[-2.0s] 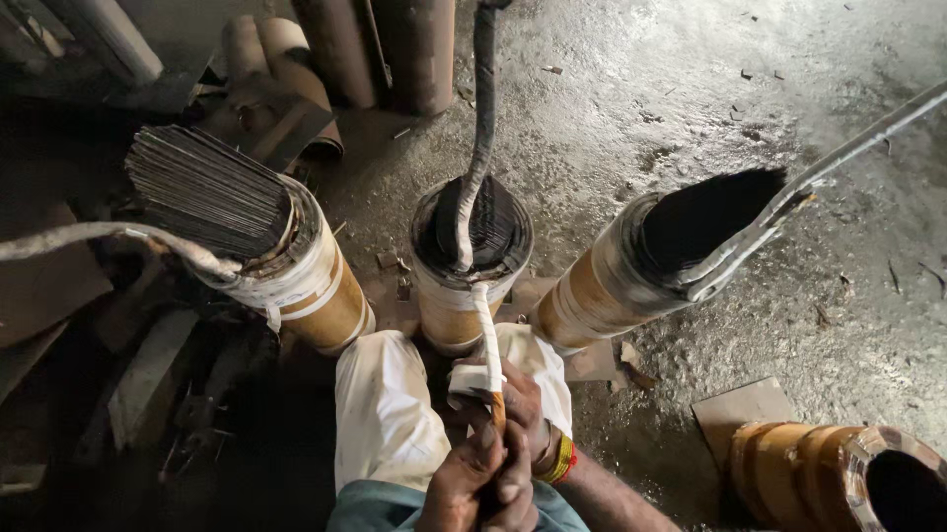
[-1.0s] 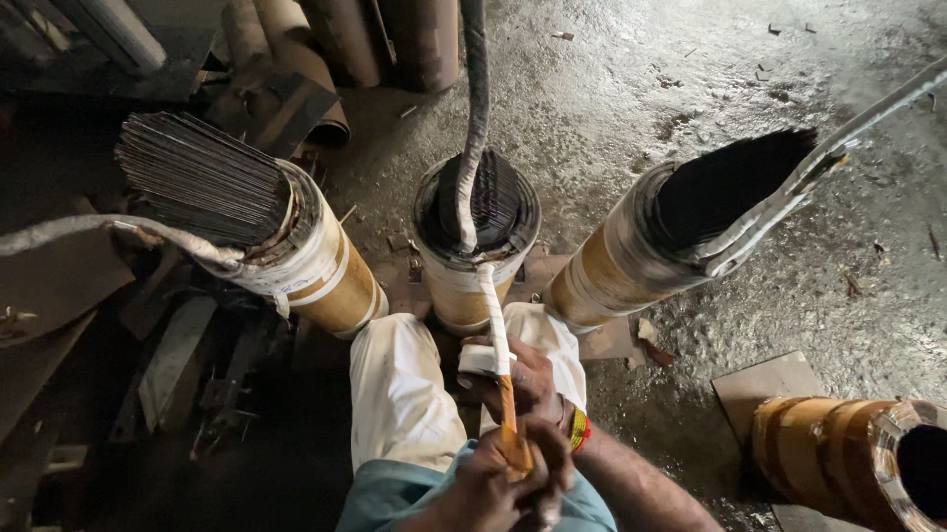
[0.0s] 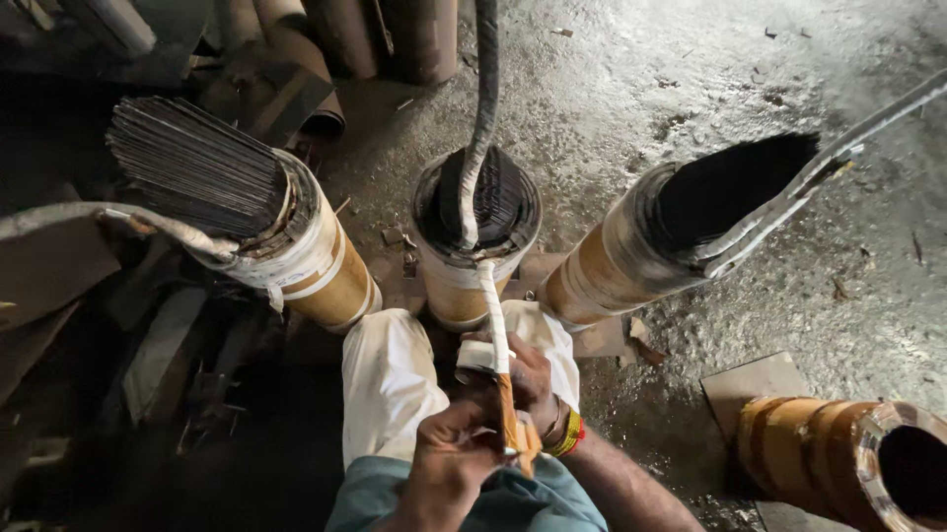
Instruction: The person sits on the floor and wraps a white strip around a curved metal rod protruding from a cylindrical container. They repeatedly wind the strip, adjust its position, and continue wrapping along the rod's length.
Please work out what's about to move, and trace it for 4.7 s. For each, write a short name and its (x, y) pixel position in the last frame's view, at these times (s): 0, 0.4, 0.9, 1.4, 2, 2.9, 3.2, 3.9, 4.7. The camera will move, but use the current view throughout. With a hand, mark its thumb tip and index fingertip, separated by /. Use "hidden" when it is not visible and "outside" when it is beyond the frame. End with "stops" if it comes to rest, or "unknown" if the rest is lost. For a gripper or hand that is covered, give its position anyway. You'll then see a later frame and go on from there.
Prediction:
left hand: (505, 439)/(513, 418) (511, 439)/(527, 399) (496, 416)/(488, 401) (502, 463)/(500, 445) (496, 414)/(511, 417) (519, 409)/(509, 397) (468, 404)/(486, 411) (483, 403)/(493, 385) (516, 426)/(493, 385)
right hand: (471, 405)/(469, 359) (476, 398)/(475, 351) (470, 388)/(469, 355) (468, 380)/(473, 354) (476, 403)/(469, 356) (479, 395)/(468, 349) (458, 389)/(457, 354) (468, 387)/(460, 347) (462, 394)/(458, 348)

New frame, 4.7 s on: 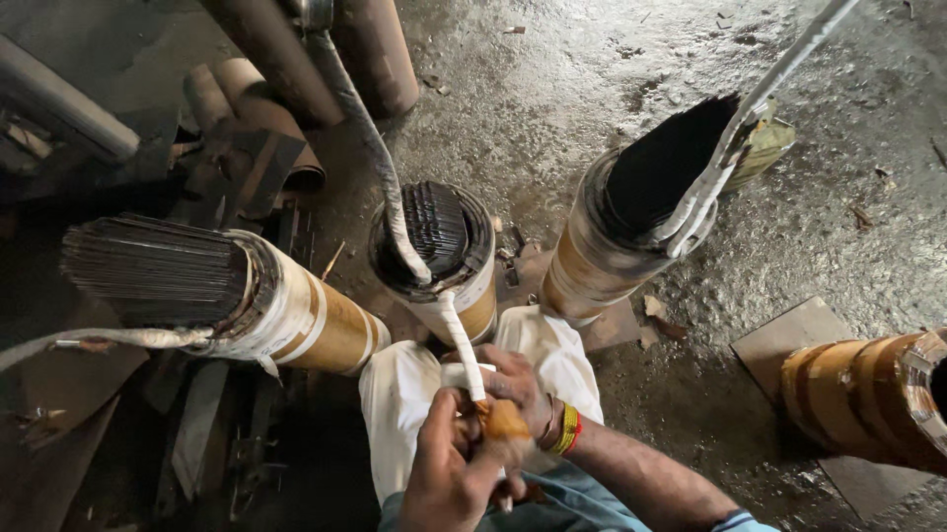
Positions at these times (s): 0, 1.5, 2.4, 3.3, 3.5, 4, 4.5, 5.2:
white tape roll: (460, 377) (465, 380) (458, 376) (451, 385) (453, 385) (459, 377) (471, 385) (450, 413)
left hand: (519, 442)/(492, 404) (472, 412)/(491, 423) (516, 454)/(481, 383) (384, 416)/(393, 427) (417, 462)/(433, 451) (468, 410)/(472, 423) (448, 446)/(441, 462) (469, 434)/(469, 407)
right hand: (466, 418)/(452, 374) (470, 422)/(458, 378) (464, 420)/(455, 386) (450, 407)/(443, 384) (448, 419)/(445, 386) (465, 418)/(452, 378) (477, 412)/(455, 385) (463, 450)/(454, 441)

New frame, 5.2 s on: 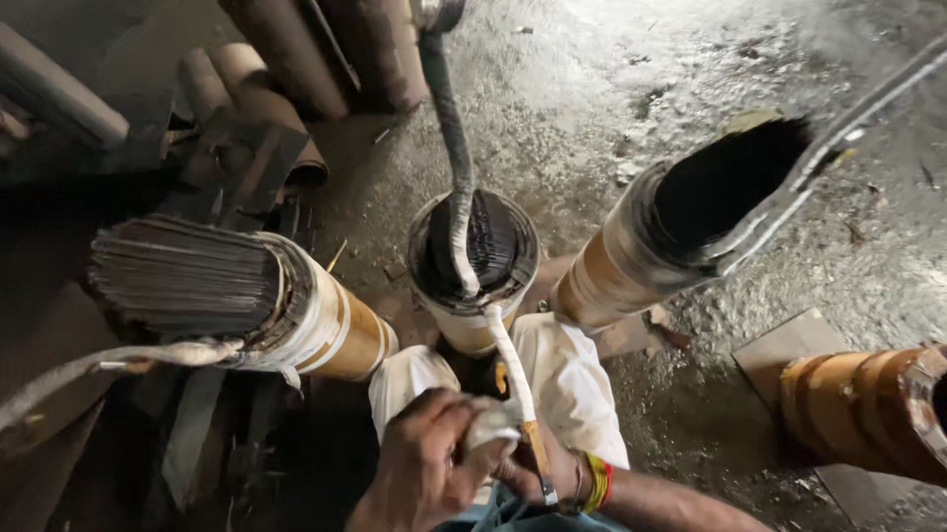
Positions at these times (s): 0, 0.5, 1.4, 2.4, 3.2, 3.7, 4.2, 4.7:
white tape roll: (488, 429) (400, 478) (680, 414) (412, 423) (415, 394) (581, 322) (526, 382) (516, 371)
left hand: (508, 450)/(509, 423) (454, 480)/(408, 458) (604, 423)/(566, 371) (454, 445)/(438, 398) (582, 505)/(556, 354) (478, 346)/(464, 309) (496, 368)/(493, 325) (482, 355)/(496, 336)
right hand: (487, 462)/(477, 453) (548, 464)/(532, 402) (657, 448)/(688, 409) (546, 409)/(531, 376) (422, 465)/(362, 353) (581, 339)/(585, 274) (559, 365)/(546, 323) (551, 375)/(509, 334)

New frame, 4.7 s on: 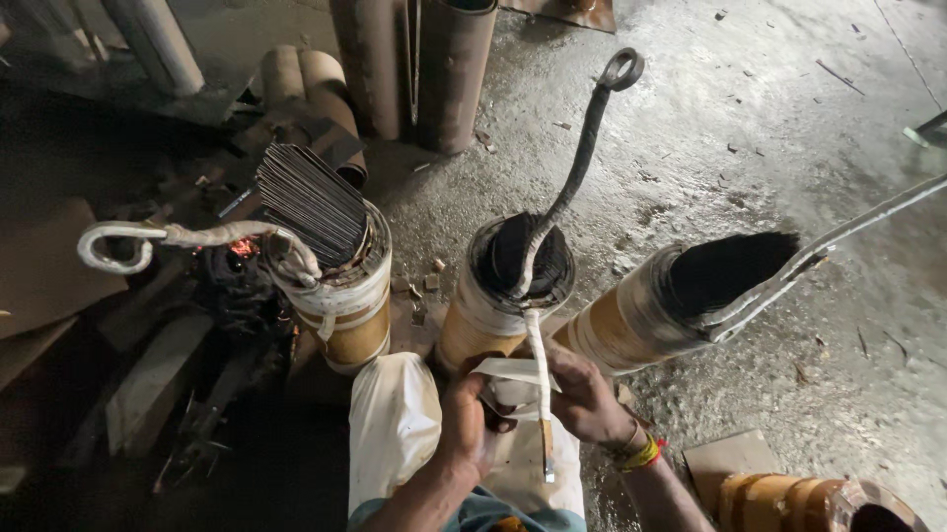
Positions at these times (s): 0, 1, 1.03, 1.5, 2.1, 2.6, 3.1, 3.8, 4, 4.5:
white tape roll: (512, 393) (552, 393) (564, 396) (590, 461) (535, 449) (556, 443) (570, 429) (544, 423) (546, 435) (503, 441)
left hand: (484, 372)/(500, 359) (476, 357)/(491, 333) (485, 361)/(496, 338) (591, 375)/(593, 348) (546, 483)/(520, 420) (485, 429)/(495, 434) (511, 443)/(516, 463) (513, 448)/(516, 484) (499, 440)/(520, 450) (506, 476)/(496, 399)
right hand: (543, 405)/(519, 356) (529, 412)/(544, 361) (542, 410)/(559, 362) (574, 477)/(583, 441) (525, 478)/(535, 434) (537, 454)/(533, 397) (567, 452)/(550, 425) (537, 428)/(536, 405) (526, 439)/(529, 419) (530, 431)/(527, 375)

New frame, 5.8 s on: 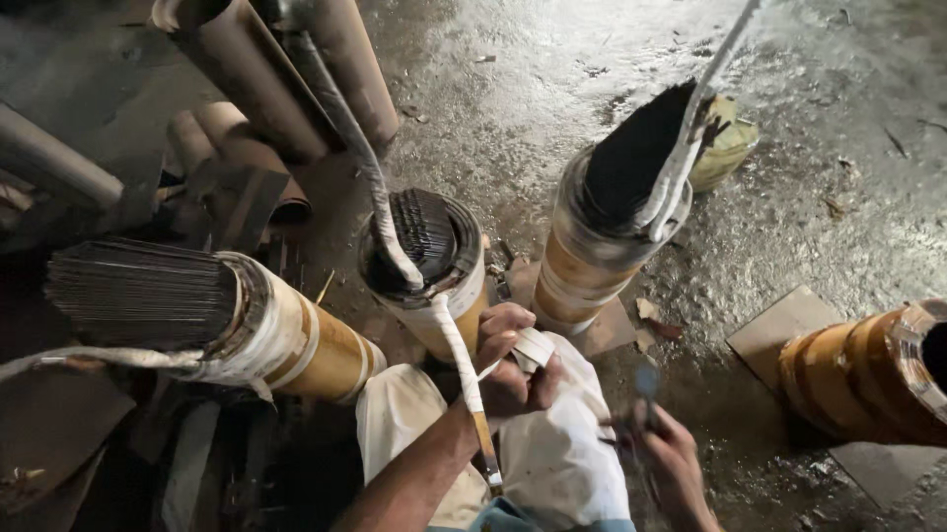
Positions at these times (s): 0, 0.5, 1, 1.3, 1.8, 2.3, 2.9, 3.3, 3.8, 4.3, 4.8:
white tape roll: (531, 350) (526, 333) (528, 329) (527, 328) (518, 327) (511, 329) (445, 422) (431, 461) (475, 465) (453, 453) (420, 303)
metal cutting pliers: (645, 414) (519, 418) (516, 408) (522, 401) (516, 397) (508, 402) (520, 377) (498, 339) (500, 325) hidden hidden
wrapped metal rod with looped end: (355, 140) (355, 140) (355, 140) (355, 140) (355, 140) (355, 140) (355, 140) (355, 140) (355, 140) (355, 140) (381, 206)
left hand: (553, 352)/(516, 328) (536, 333)/(506, 318) (534, 338)/(513, 322) (534, 339)/(515, 323) (528, 339)/(518, 323) (519, 347)/(526, 329) (471, 414)/(441, 382) (485, 436)/(411, 419) (496, 433)/(467, 408) (487, 425)/(464, 402) (453, 290)/(401, 232)
right hand: (633, 419)/(622, 412) (520, 463)/(512, 445) (526, 445)/(519, 405) (524, 434)/(522, 421) (483, 465)/(481, 412) (483, 483)/(476, 416) (498, 398)/(498, 401) (470, 340)/(506, 329) (476, 327)/(484, 318) (509, 188)/(489, 140) (377, 120)/(361, 147)

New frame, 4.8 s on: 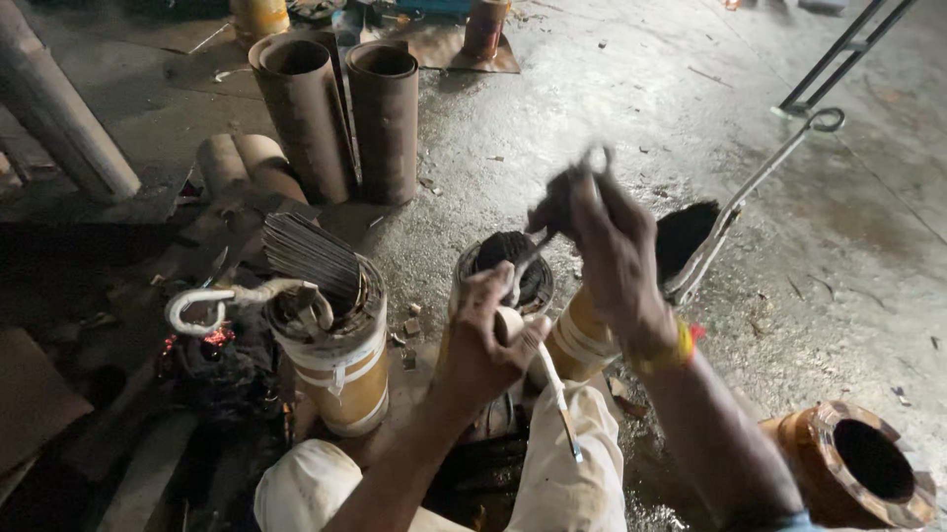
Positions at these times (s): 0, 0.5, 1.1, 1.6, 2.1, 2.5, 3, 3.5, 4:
white tape roll: (507, 327) (504, 319) (495, 344) (499, 341) (502, 342) (504, 342) (507, 343) (495, 360) (469, 397)
wrapped metal rod with looped end: (545, 239) (530, 245) (557, 317) (550, 309) (540, 316) (548, 310) (548, 311) (500, 384) (517, 356)
left hand: (539, 320)/(503, 269) (535, 330)/(524, 273) (518, 356)/(545, 310) (525, 345)/(525, 299) (523, 312)/(519, 308) (533, 309)/(525, 308) (545, 361)/(521, 306) (523, 363)/(515, 321) (502, 415)/(425, 325)
right hand: (587, 184)/(544, 199) (542, 173)/(521, 182) (591, 323)/(550, 291) (646, 321)/(588, 248) (634, 327)/(551, 322) (658, 293)/(595, 328) (652, 327)/(590, 330) (530, 393)/(529, 366) (545, 421)/(568, 373)

